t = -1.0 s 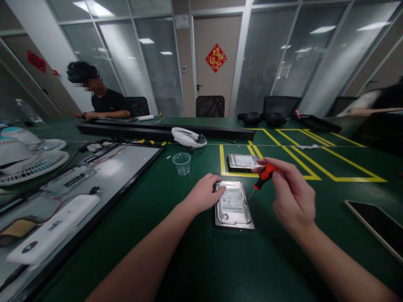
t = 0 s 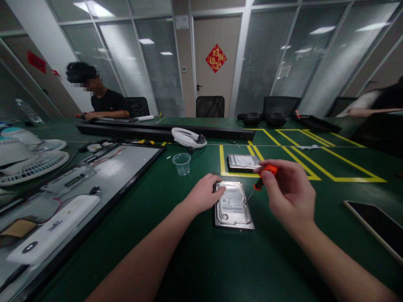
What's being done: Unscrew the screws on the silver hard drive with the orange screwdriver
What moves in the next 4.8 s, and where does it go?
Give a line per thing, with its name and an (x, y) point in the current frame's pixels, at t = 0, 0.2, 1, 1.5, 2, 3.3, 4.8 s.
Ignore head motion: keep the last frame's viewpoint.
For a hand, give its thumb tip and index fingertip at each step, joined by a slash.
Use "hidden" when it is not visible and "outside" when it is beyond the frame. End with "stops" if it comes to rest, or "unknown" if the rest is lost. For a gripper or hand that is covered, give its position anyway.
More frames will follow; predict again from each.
right hand: (263, 175)/(266, 163) (263, 175)/(266, 164) (273, 173)/(265, 160) (263, 175)/(263, 163) (262, 176)/(265, 164) (263, 175)/(269, 163) (259, 177)/(264, 162)

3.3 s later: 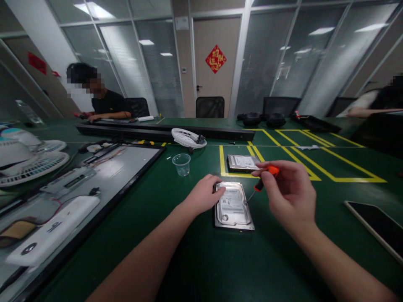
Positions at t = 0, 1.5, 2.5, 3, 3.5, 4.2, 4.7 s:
right hand: (263, 176)/(268, 164) (258, 177)/(264, 163) (272, 173)/(264, 160) (265, 176)/(263, 162) (263, 175)/(266, 163) (262, 175)/(266, 163) (269, 173)/(264, 162)

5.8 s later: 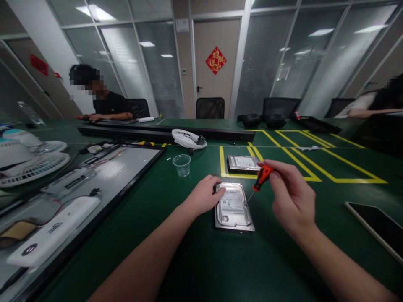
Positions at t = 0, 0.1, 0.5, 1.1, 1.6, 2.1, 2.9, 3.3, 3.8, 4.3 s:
right hand: (271, 174)/(264, 162) (269, 175)/(264, 161) (265, 177)/(266, 164) (261, 178)/(263, 164) (265, 176)/(266, 162) (272, 176)/(266, 163) (272, 175)/(265, 162) (261, 179)/(264, 163) (265, 177)/(266, 163) (272, 175)/(264, 162)

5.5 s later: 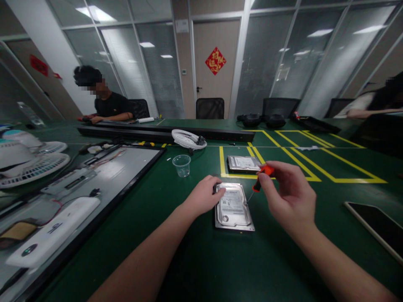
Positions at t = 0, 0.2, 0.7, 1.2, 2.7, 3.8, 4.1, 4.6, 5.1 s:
right hand: (261, 178)/(266, 164) (268, 176)/(264, 163) (261, 178)/(268, 163) (267, 176)/(265, 162) (266, 175)/(267, 162) (272, 175)/(267, 163) (262, 177)/(267, 164) (264, 176)/(268, 164) (274, 174)/(265, 161)

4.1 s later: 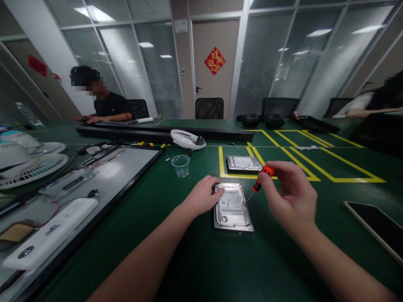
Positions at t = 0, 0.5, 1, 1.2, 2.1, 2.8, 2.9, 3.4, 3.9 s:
right hand: (260, 177)/(266, 164) (263, 176)/(266, 164) (272, 174)/(263, 161) (262, 177)/(265, 162) (262, 176)/(263, 164) (268, 176)/(264, 162) (271, 176)/(264, 162) (264, 176)/(262, 164) (259, 178)/(262, 164)

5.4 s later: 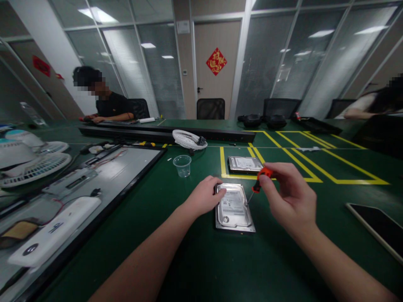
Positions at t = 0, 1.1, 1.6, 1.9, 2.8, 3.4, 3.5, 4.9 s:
right hand: (262, 180)/(262, 165) (267, 177)/(266, 165) (273, 176)/(265, 164) (265, 179)/(263, 164) (258, 182)/(260, 164) stops

